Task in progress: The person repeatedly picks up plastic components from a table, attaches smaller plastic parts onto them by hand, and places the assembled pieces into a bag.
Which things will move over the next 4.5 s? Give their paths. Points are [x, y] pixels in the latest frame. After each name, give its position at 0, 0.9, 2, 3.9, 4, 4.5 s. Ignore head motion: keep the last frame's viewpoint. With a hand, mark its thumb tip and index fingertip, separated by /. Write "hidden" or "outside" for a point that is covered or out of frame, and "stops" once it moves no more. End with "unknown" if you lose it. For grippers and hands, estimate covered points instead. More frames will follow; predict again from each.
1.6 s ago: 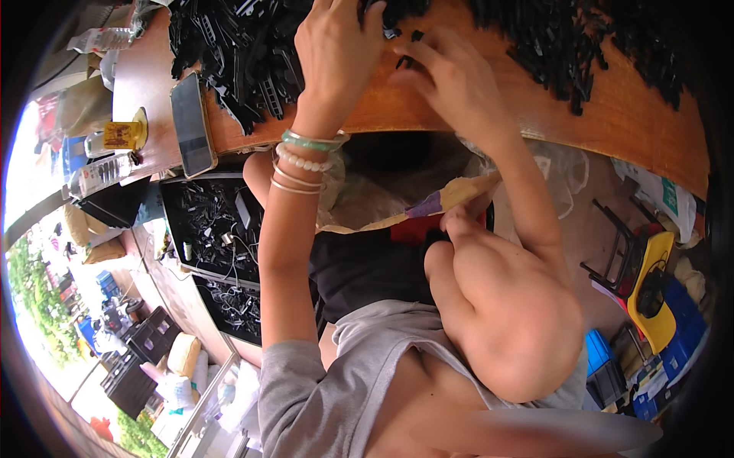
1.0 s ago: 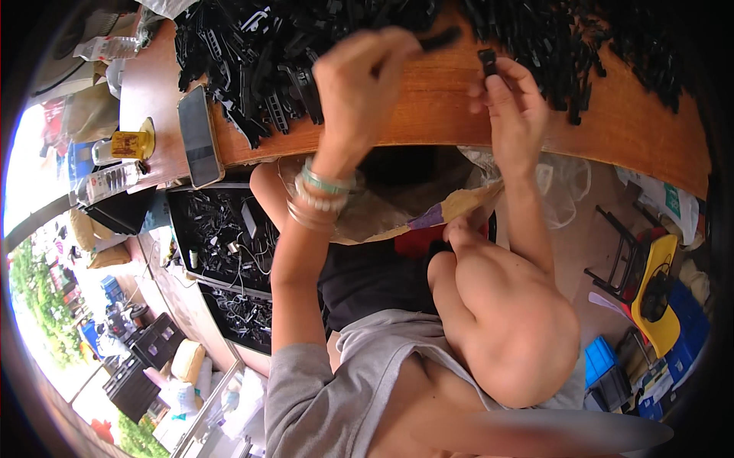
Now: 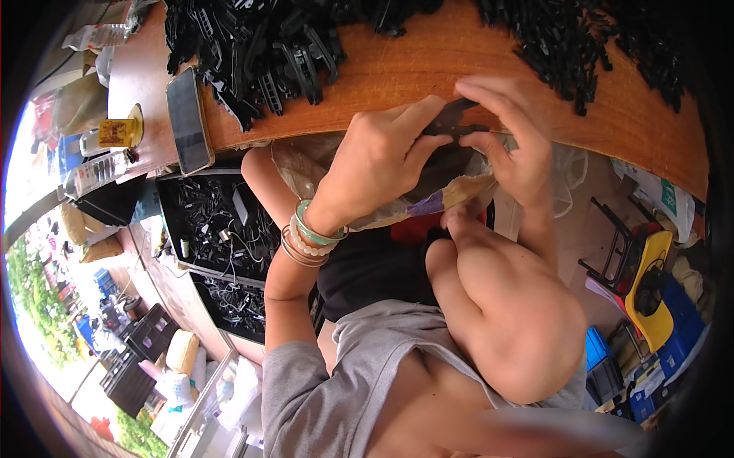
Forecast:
large black plastic component: [447, 114] [413, 143] hidden hidden hidden hidden
small black plastic clip: hidden hidden [504, 94] [466, 148] [464, 148] hidden
left hand: [438, 137]/[440, 102] [414, 91]/[404, 73] outside [441, 158]/[452, 123] [442, 157]/[447, 125] [401, 27]/[378, 19]
right hand: [465, 125]/[467, 95] [455, 131]/[450, 100] [500, 88]/[506, 77] [454, 147]/[461, 126] [454, 146]/[459, 122] [480, 87]/[487, 75]

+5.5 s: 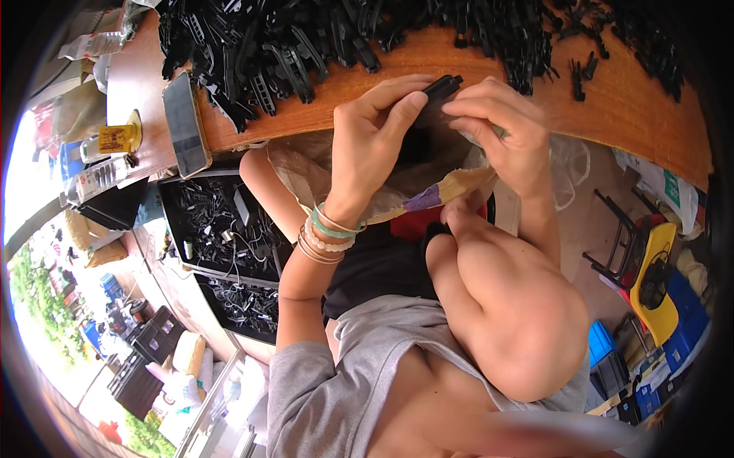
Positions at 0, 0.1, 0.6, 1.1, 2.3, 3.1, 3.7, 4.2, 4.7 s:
large black plastic component: [434, 98] [442, 95] [446, 116] [453, 124] hidden hidden hidden hidden hidden
small black plastic clip: [450, 114] [455, 112] [468, 126] [469, 127] hidden hidden hidden hidden hidden
large black plastic component: hidden hidden hidden hidden [381, 37] [452, 99] [452, 120] [447, 124] hidden
small black plastic clip: hidden hidden hidden hidden [527, 40] [485, 106] [477, 119] [467, 130] hidden
left hand: [416, 93]/[419, 77] [425, 102]/[433, 84] [440, 138]/[440, 100] [435, 142]/[436, 111] [389, 25]/[377, 17] [459, 121]/[456, 82] [451, 137]/[454, 100] [446, 141]/[446, 107] [411, 32]/[396, 21]
right hand: [457, 116]/[451, 102] [456, 115]/[454, 101] [470, 122]/[473, 93] [469, 127]/[456, 100] [503, 47]/[506, 35] [475, 109]/[481, 85] [469, 124]/[469, 99] [459, 128]/[461, 104] [471, 56]/[479, 48]

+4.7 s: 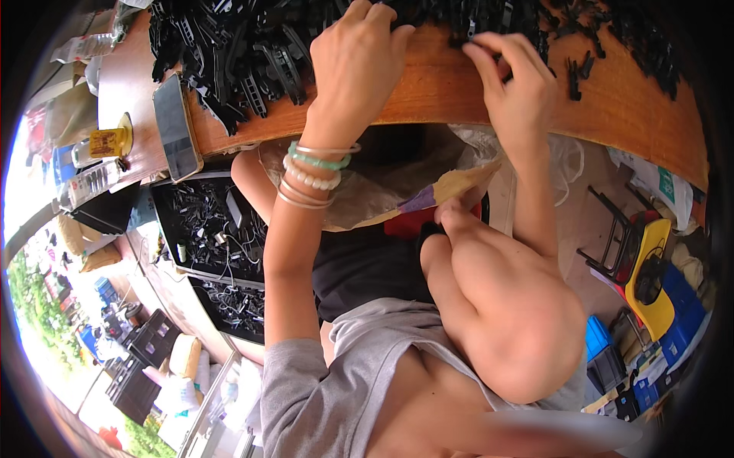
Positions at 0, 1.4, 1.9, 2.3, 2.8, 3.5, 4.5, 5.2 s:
large black plastic component: hidden [456, 90] [453, 115] hidden hidden hidden hidden hidden
small black plastic clip: [473, 47] [470, 109] [473, 116] hidden hidden hidden hidden hidden
large black plastic component: hidden hidden hidden hidden hidden [452, 104] [415, 150] hidden
small black plastic clip: hidden [445, 54] [445, 54] [445, 54] [426, 75] [481, 114] hidden hidden
left hand: [406, 30]/[391, 19] [441, 114]/[444, 74] [440, 131]/[450, 94] [402, 69]/[395, 47] outside [455, 134]/[449, 95] [414, 105]/[408, 86] [403, 62]/[392, 47]
right hand: [468, 55]/[476, 47] [460, 100]/[471, 66] [460, 120]/[464, 93] [444, 121]/[436, 101] [444, 77]/[431, 63] [468, 114]/[473, 101] [445, 139]/[443, 116] [488, 61]/[483, 49]

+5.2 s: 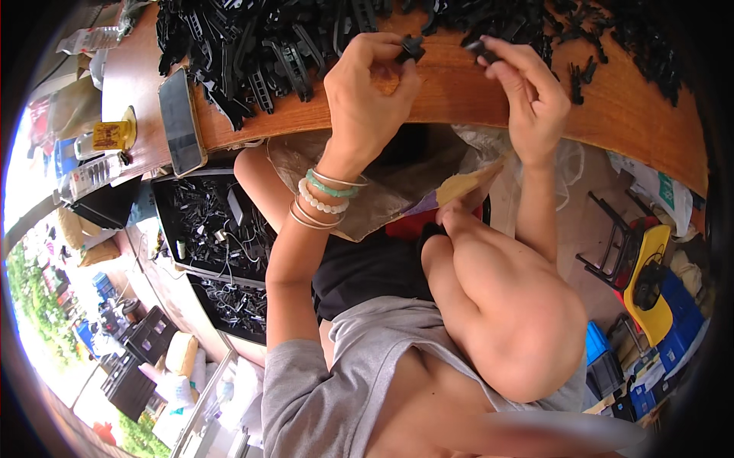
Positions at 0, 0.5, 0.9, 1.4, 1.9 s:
large black plastic component: [409, 49] [443, 93] [449, 115] hidden hidden
small black plastic clip: [482, 50] [468, 105] [470, 122] hidden hidden
left hand: [408, 64]/[398, 48] [451, 114]/[447, 83] [443, 132]/[448, 93] [420, 153]/[424, 126] [371, 46]/[349, 43]
right hand: [491, 64]/[487, 52] [471, 102]/[469, 89] [470, 115]/[467, 87] [457, 135]/[457, 112] [514, 85]/[504, 67]

